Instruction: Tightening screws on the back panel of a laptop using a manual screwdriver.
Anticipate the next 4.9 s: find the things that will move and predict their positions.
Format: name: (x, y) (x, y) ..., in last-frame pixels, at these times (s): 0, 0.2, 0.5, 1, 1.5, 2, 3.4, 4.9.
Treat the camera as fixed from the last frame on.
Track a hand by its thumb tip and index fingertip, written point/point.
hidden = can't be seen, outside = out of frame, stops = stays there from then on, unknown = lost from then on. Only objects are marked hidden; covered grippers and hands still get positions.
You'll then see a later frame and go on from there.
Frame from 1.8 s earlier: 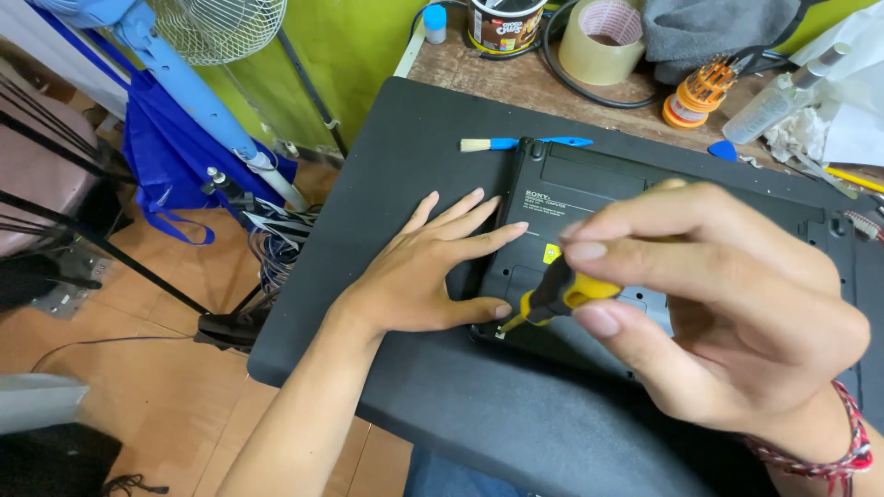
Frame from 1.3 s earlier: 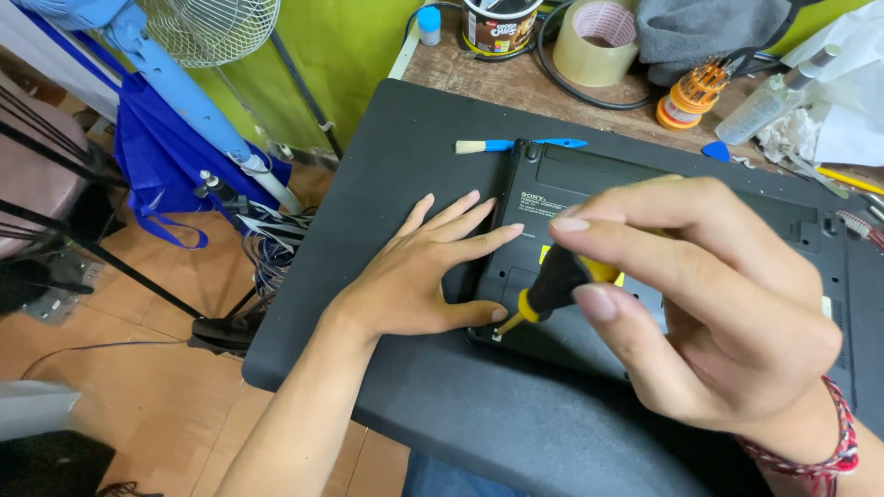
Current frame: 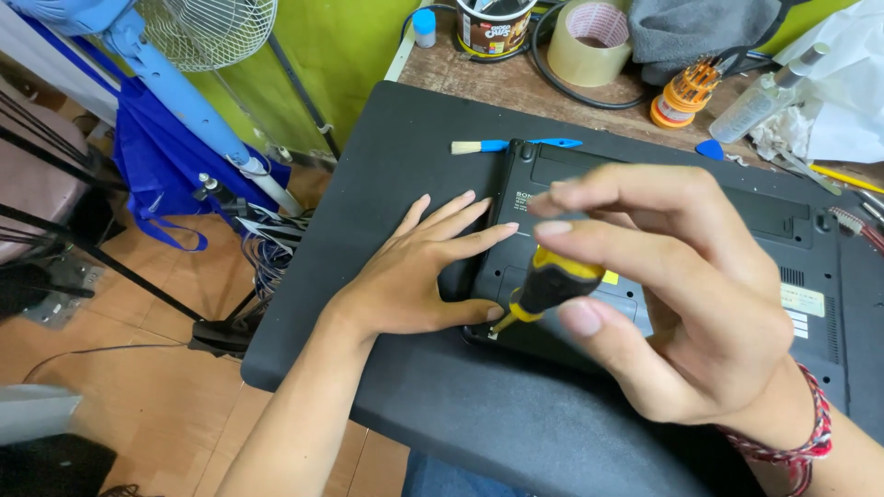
yellow and black screwdriver: (544, 287) (540, 290) (543, 289) (539, 293) (546, 303) (529, 294) (536, 295) (530, 302)
right hand: (582, 301)/(558, 235) (547, 312)/(565, 239) (561, 308)/(584, 247) (546, 319)/(574, 262) (534, 324)/(567, 267) (539, 308)/(546, 251) (555, 307)/(557, 258) (598, 317)/(542, 267)

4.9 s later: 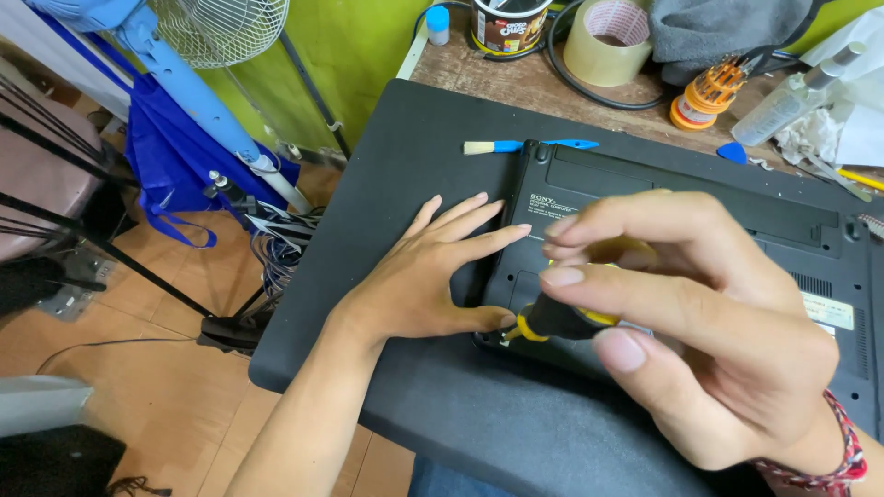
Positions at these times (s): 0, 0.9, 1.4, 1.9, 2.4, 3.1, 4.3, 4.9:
yellow and black screwdriver: (550, 316) (546, 326) (563, 310) (558, 315) (553, 322) (566, 320) (550, 347) (550, 334)
right hand: (623, 334)/(563, 278) (595, 342)/(554, 306) (646, 322)/(569, 273) (574, 330)/(569, 270) (571, 347)/(576, 286) (612, 342)/(605, 284) (573, 396)/(574, 347) (555, 377)/(576, 314)

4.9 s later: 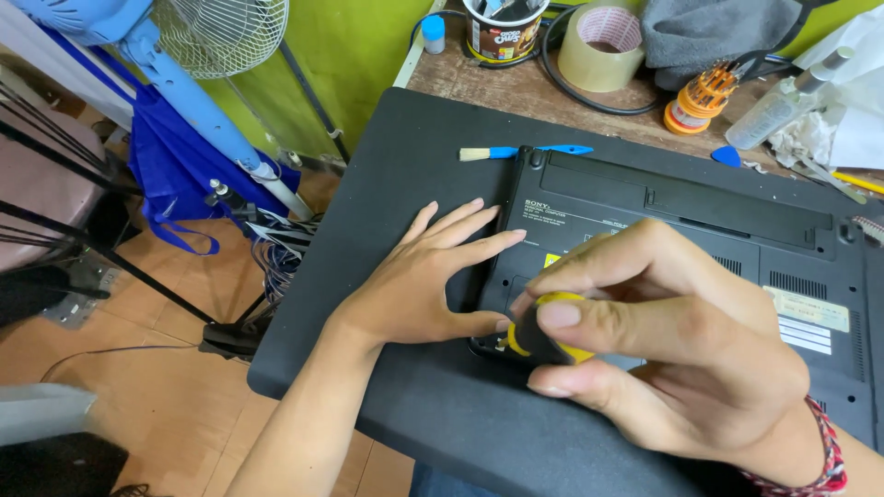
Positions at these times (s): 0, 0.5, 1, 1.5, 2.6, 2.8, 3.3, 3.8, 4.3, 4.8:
yellow and black screwdriver: (536, 335) (529, 330) (548, 314) (523, 316) (719, 202) (759, 105) (691, 117) (672, 146) (672, 158) (672, 158)
left hand: (507, 327)/(524, 234) (501, 325)/(524, 233) (507, 328)/(527, 232) (501, 323)/(524, 235) (510, 335)/(521, 215) (508, 351)/(523, 219) (512, 287)/(523, 218) (512, 302)/(523, 221) (498, 267)/(503, 224) (579, 321)/(562, 209)
right hand: (541, 377)/(561, 315) (554, 372)/(542, 309) (545, 348)/(581, 281) (558, 339)/(531, 293) (802, 208)/(865, 89) outside/(826, 46) (726, 137)/(743, 100) (717, 171)/(714, 152) (736, 163)/(743, 163) (758, 326)/(810, 242)

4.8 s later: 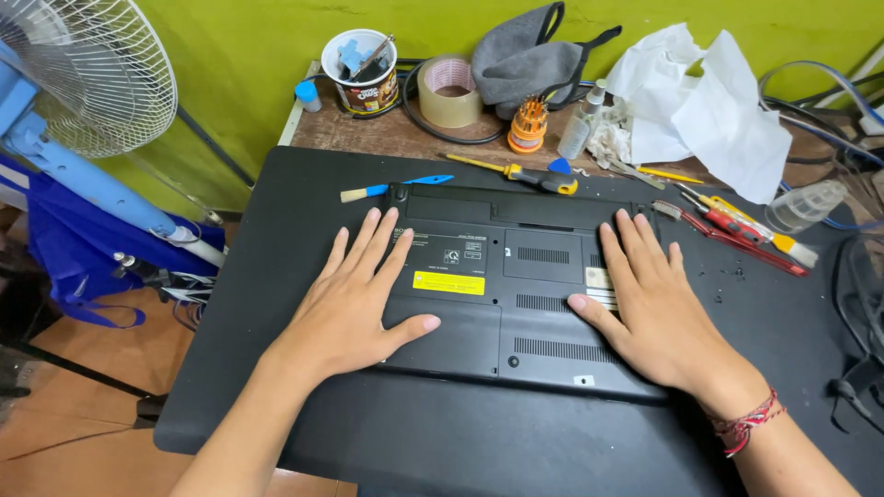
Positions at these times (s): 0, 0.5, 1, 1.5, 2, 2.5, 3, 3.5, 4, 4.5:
yellow and black screwdriver: (518, 173) (518, 173) (518, 173) (518, 173) (516, 172) (880, 160) (872, 227) (861, 227) (882, 192) (794, 171)
small black screw: hidden hidden hidden hidden hidden hidden (740, 258) (726, 262) (718, 238) (652, 224)
left hand: (436, 322)/(410, 232) (531, 294)/(512, 217) (458, 312)/(452, 234) (450, 229)/(426, 254) (487, 201)/(490, 199) (631, 250)/(634, 240) (709, 292)/(699, 274) (694, 294)/(685, 269) (682, 267)/(681, 242) (622, 240)/(623, 240)
right hand: (575, 300)/(605, 227) (532, 288)/(567, 216) (576, 327)/(602, 239) (598, 199)/(597, 189) (547, 174)/(553, 167) outside outside outside outside outside

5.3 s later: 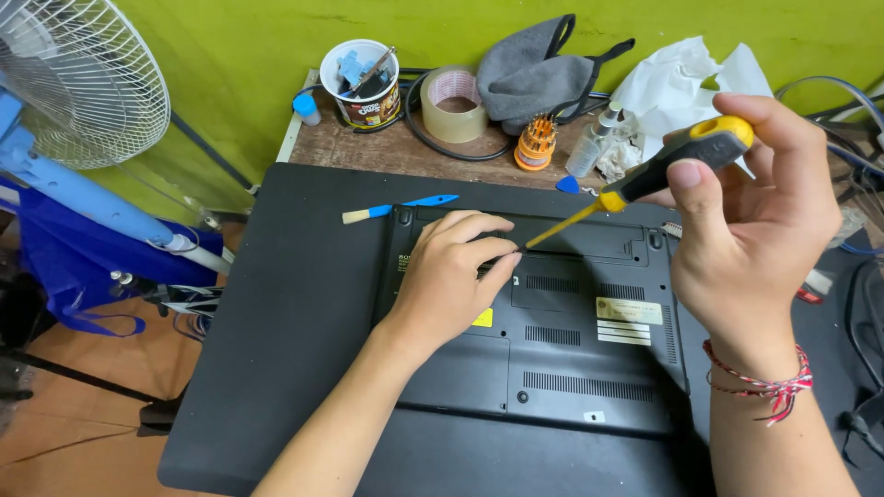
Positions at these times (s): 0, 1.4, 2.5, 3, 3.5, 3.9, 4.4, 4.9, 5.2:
yellow and black screwdriver: (635, 186) (575, 290) (540, 283) (524, 294) stops
small black screw: (522, 248) (511, 338) hidden hidden hidden hidden hidden hidden hidden
left hand: (512, 257)/(516, 255) (501, 340)/(511, 336) (448, 224)/(454, 220) (454, 239)/(455, 232) (455, 242)/(454, 236) stops
right hand: (688, 157)/(726, 105) (593, 279)/(620, 222) (536, 291)/(540, 266) (560, 275)/(564, 254) (552, 276)/(557, 262) (549, 282)/(545, 251) (544, 296)/(542, 265) (537, 290)/(542, 259) (555, 287)/(538, 256)

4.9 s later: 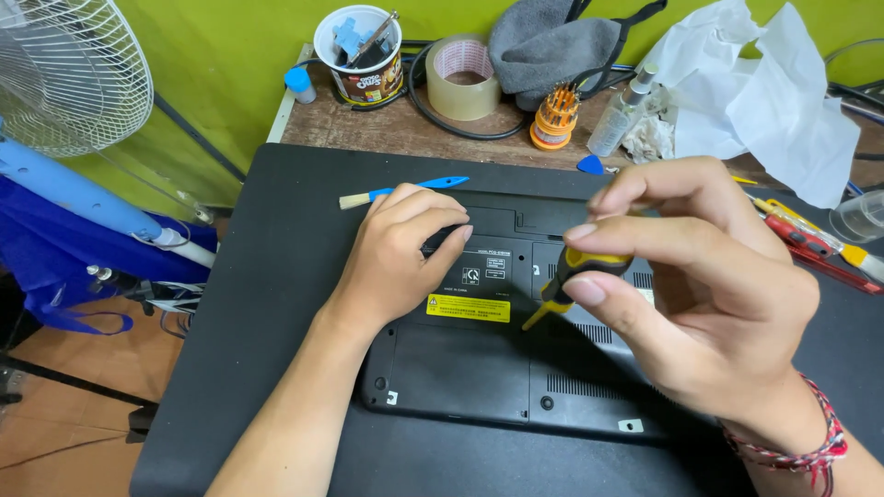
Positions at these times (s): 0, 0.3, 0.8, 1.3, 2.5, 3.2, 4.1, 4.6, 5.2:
right hand: (581, 275)/(587, 235) (607, 270)/(582, 231) (613, 270)/(592, 240) (601, 267)/(594, 236) (609, 272)/(592, 262) (592, 281)/(581, 231) (597, 274)/(578, 236) (616, 288)/(570, 245) (585, 275)/(578, 251)

